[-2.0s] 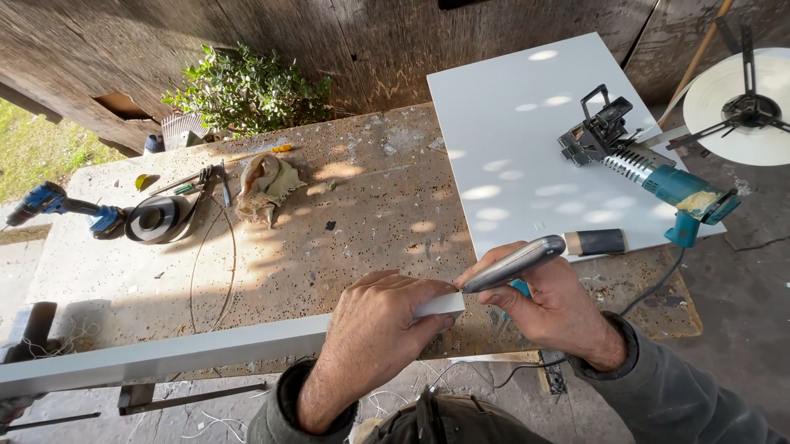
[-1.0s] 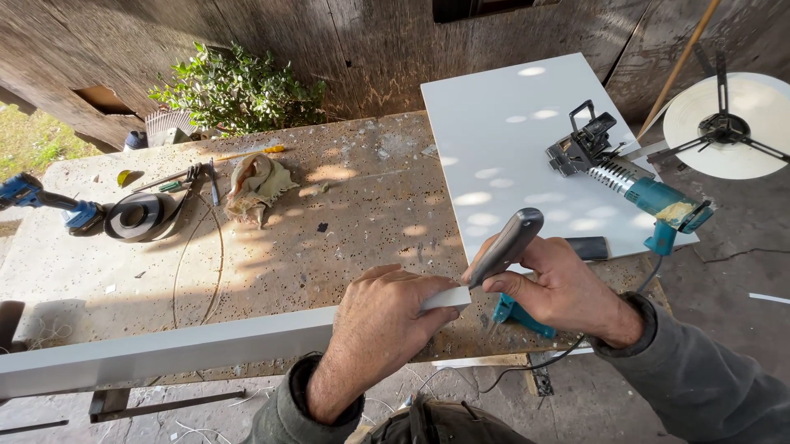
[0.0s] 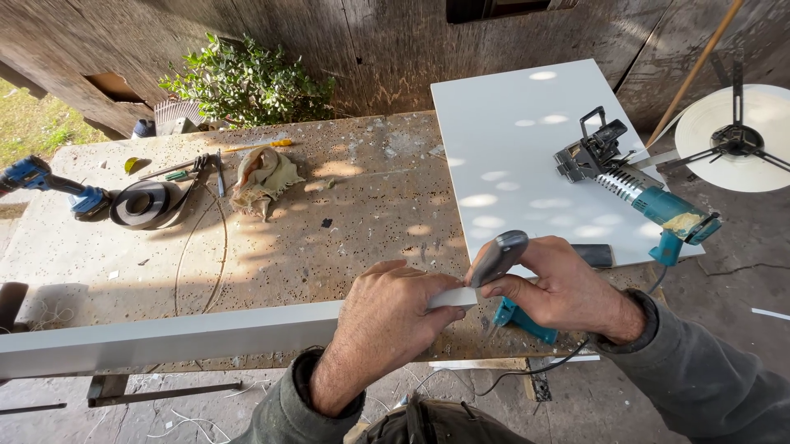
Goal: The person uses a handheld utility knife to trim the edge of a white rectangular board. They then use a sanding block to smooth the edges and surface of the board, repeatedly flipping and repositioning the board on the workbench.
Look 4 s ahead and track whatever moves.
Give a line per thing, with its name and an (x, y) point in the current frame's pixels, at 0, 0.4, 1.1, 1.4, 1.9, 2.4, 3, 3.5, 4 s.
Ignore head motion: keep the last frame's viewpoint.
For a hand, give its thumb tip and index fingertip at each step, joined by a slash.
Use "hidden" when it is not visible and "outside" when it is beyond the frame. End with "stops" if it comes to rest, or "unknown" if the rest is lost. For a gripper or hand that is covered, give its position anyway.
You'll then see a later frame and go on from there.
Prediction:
silver utility knife: (497, 258) (482, 258) (449, 253) (446, 251) (420, 256) (385, 261) (321, 264) (275, 266) (194, 275)
left hand: (460, 317)/(457, 292) (458, 315)/(454, 292) (454, 311)/(433, 278) (458, 312)/(438, 276) (443, 318)/(411, 289) (410, 325)/(382, 296) (351, 326)/(329, 298) (301, 332)/(280, 304) (234, 340)/(215, 313)
right hand: (483, 295)/(477, 280) (480, 294)/(470, 266) (456, 290)/(448, 257) (460, 289)/(445, 259) (432, 294)/(426, 264) (398, 300)/(393, 275) (332, 305)/(325, 277) (284, 307)/(285, 284) (203, 316)/(203, 288)

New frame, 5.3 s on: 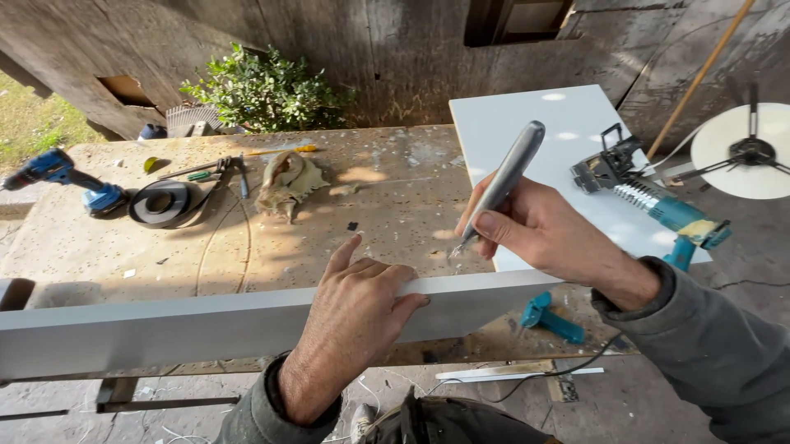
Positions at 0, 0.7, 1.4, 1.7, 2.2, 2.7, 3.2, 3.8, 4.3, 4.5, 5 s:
silver utility knife: (504, 181) (587, 234) (603, 240) (604, 234) (600, 241) (614, 238) (613, 239) (651, 233) (693, 221) (684, 229) (642, 198)
left hand: (420, 304)/(409, 287) (531, 295)/(506, 259) (534, 296)/(513, 276) (536, 300)/(519, 276) (533, 300)/(506, 274) (547, 298)/(522, 275) (558, 299)/(533, 276) (572, 294)/(555, 268) (580, 283)/(565, 281) (577, 269)/(572, 272) (507, 231)/(478, 223)
right hand: (476, 220)/(466, 225) (558, 272)/(529, 256) (564, 274)/(542, 265) (565, 273)/(543, 264) (558, 273)/(539, 260) (572, 274)/(551, 262) (575, 274)/(554, 265) (610, 268)/(580, 253) (647, 238)/(629, 234) (637, 265)/(625, 239) (619, 247)/(601, 228)

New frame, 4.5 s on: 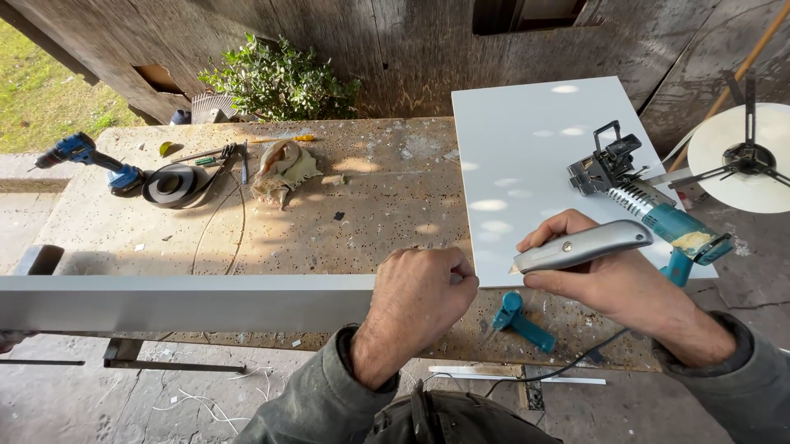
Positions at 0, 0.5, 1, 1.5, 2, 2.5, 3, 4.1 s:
silver utility knife: (583, 247) (547, 210) (502, 250) (472, 242) (431, 239) (412, 240) (366, 240) (275, 245)
left hand: (468, 281)/(466, 283) (383, 239)/(364, 229) (427, 297)/(418, 282) (420, 297)/(409, 280) (423, 300)/(404, 254) (424, 301)/(395, 261) (386, 304)/(355, 262) (294, 312)/(261, 272)
right hand: (529, 282)/(527, 252) (517, 260)/(509, 239) (483, 287)/(470, 274) (469, 280)/(454, 268) (438, 281)/(416, 250) (429, 282)/(402, 253) (385, 282)/(363, 263) (292, 288)/(276, 271)

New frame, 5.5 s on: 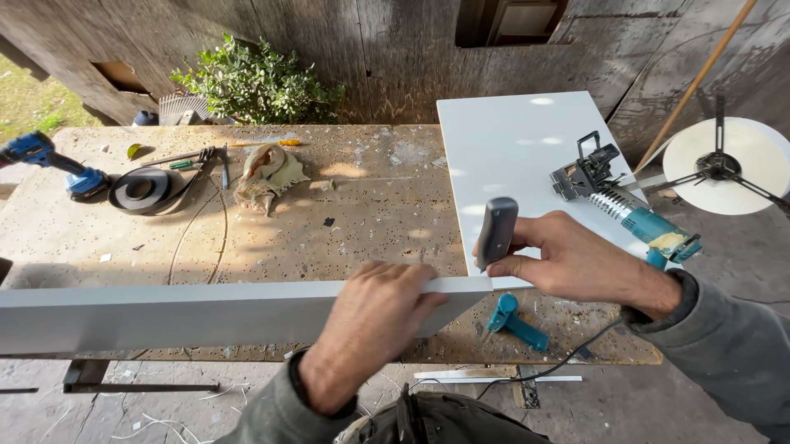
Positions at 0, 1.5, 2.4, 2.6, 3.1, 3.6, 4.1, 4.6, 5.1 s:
silver utility knife: (496, 232) (296, 235) (219, 239) (199, 238) (133, 230) (75, 230) outside outside outside
left hand: (440, 300)/(423, 291) (302, 300)/(273, 269) (235, 308)/(200, 272) (212, 307)/(176, 271) (152, 306)/(118, 266) (91, 306)/(57, 266) (15, 309)/outside outside outside
right hand: (492, 275)/(481, 262) (310, 277)/(294, 254) (229, 282)/(213, 263) (207, 284)/(195, 268) (143, 278)/(131, 261) (84, 275)/(76, 264) (5, 282)/outside outside outside

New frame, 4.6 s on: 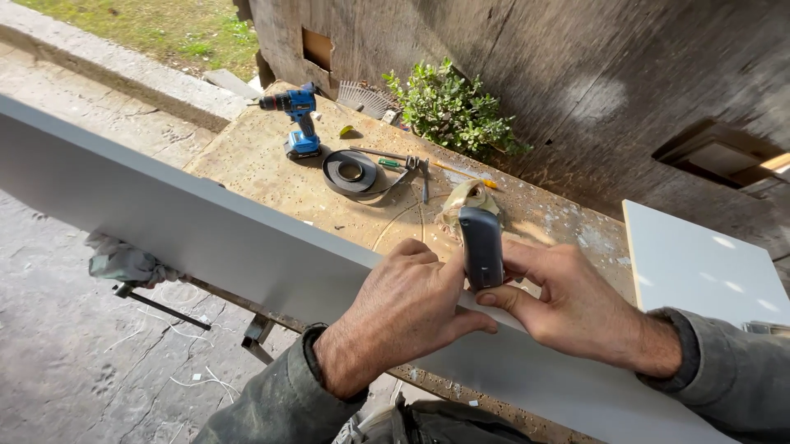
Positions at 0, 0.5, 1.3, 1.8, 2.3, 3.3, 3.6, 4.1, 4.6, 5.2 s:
silver utility knife: (481, 248) (417, 210) (306, 146) (228, 114) (144, 76) outside outside outside outside outside
left hand: (490, 333)/(460, 267) (408, 293)/(384, 230) (261, 225)/(240, 166) (154, 178)/(143, 127) (59, 134)/(54, 87) outside outside outside outside outside
right hand: (484, 300)/(472, 274) (398, 263)/(387, 236) (269, 195)/(263, 170) (179, 159)/(172, 134) (82, 116)/(76, 89) outside outside outside outside outside

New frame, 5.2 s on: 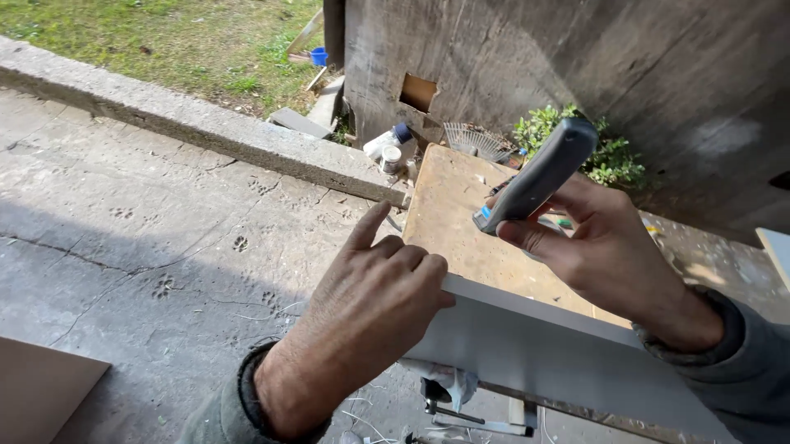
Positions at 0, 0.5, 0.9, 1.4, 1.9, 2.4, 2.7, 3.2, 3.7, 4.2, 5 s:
silver utility knife: (537, 176) hidden hidden hidden outside outside outside outside outside stops
left hand: (446, 307)/(424, 285) (693, 380)/(655, 366) outside outside outside outside outside outside outside outside outside
right hand: (509, 238)/(499, 216) outside outside outside outside outside outside outside outside outside outside

